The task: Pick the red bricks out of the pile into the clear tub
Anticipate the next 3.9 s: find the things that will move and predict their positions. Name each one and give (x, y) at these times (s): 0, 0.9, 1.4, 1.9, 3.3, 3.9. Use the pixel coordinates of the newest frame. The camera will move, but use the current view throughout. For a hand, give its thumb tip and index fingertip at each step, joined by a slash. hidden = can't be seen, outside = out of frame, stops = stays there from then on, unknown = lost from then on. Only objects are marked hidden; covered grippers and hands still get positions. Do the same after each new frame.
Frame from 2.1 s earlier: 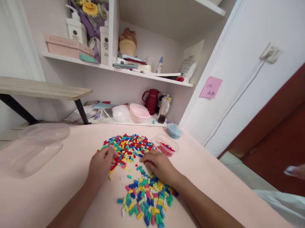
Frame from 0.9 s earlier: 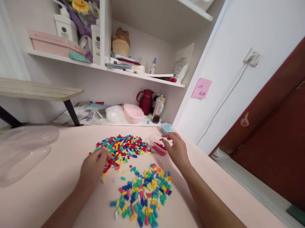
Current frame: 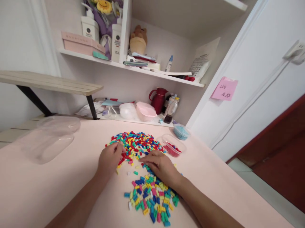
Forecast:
small red brick: (142, 164) (143, 165) (171, 141) hidden hidden hidden
right hand: (147, 163)/(140, 162) (146, 165)/(141, 166) (173, 141)/(170, 141) (177, 140)/(172, 137) (154, 161)/(148, 157) (152, 161)/(148, 161)

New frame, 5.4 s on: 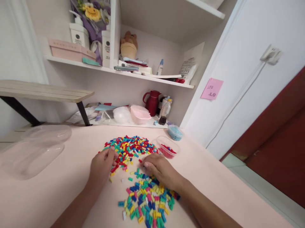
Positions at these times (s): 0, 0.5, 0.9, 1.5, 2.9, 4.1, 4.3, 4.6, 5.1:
small red brick: hidden hidden hidden hidden hidden hidden (142, 174) (146, 161) (144, 156)
right hand: (145, 163)/(140, 168) (147, 163)/(138, 160) (148, 163)/(144, 164) (155, 152)/(152, 152) (143, 170)/(138, 162) (145, 174)/(142, 177) (145, 171)/(144, 175) (149, 161)/(147, 163) (148, 164)/(143, 165)

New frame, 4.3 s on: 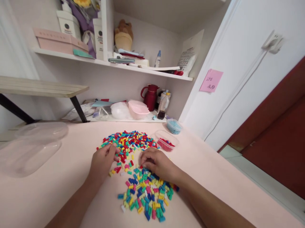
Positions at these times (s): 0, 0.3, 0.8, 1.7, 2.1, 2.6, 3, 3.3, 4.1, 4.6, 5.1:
small red brick: (141, 167) (145, 155) (143, 150) (143, 150) hidden hidden hidden hidden hidden hidden hidden
small red brick: hidden hidden hidden hidden hidden (133, 163) (133, 163) (134, 163) (139, 163) (139, 161) (142, 157)
right hand: (144, 164)/(142, 168) (148, 154)/(146, 157) (147, 157)/(142, 158) (148, 153)/(144, 155) (172, 134)/(169, 129) (145, 161)/(132, 159) (145, 160)/(139, 158) (142, 163)/(133, 164) (143, 163)/(140, 164) (144, 162)/(142, 162) (146, 158)/(143, 158)

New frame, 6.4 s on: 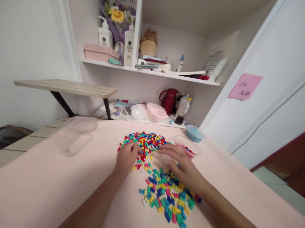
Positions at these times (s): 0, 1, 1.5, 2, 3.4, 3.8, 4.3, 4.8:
left hand: (138, 144)/(140, 152) (138, 144)/(140, 153) (139, 144)/(140, 153) (138, 144)/(140, 152) (138, 139)/(137, 145) (132, 140)/(134, 148) (146, 148)/(148, 155) (138, 141)/(139, 143)
right hand: (166, 162)/(160, 153) (156, 171)/(148, 162) (154, 174)/(147, 169) (153, 177)/(144, 169) (175, 152)/(166, 149) (169, 158)/(160, 149) (159, 168)/(152, 157) (162, 166)/(158, 167)

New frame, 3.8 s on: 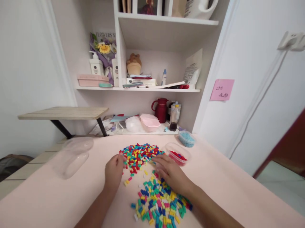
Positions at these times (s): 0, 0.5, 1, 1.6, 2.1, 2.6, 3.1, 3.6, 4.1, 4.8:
small red brick: hidden hidden hidden hidden hidden (151, 176) (151, 177) (151, 178) (173, 150) hidden
left hand: (124, 156)/(127, 163) (137, 162)/(140, 168) (130, 156)/(132, 157) (136, 159)/(138, 162) (142, 167)/(147, 165) (135, 163)/(140, 165) (132, 164)/(137, 165) stops
right hand: (159, 168)/(151, 161) (151, 179)/(144, 170) (153, 177)/(150, 179) (152, 178)/(147, 179) (158, 168)/(151, 163) (158, 171)/(152, 170) (156, 174)/(152, 177) (153, 177)/(151, 178) (177, 150)/(175, 148) (154, 175)/(148, 175)

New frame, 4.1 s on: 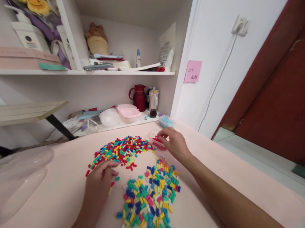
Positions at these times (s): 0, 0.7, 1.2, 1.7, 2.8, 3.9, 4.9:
small red brick: hidden hidden hidden hidden (136, 162) (146, 147) hidden
right hand: (160, 138)/(158, 136) (139, 171)/(132, 174) (151, 146)/(144, 145) (158, 140)/(151, 135) (143, 162)/(135, 160) (151, 147)/(149, 146) (138, 173)/(130, 168)

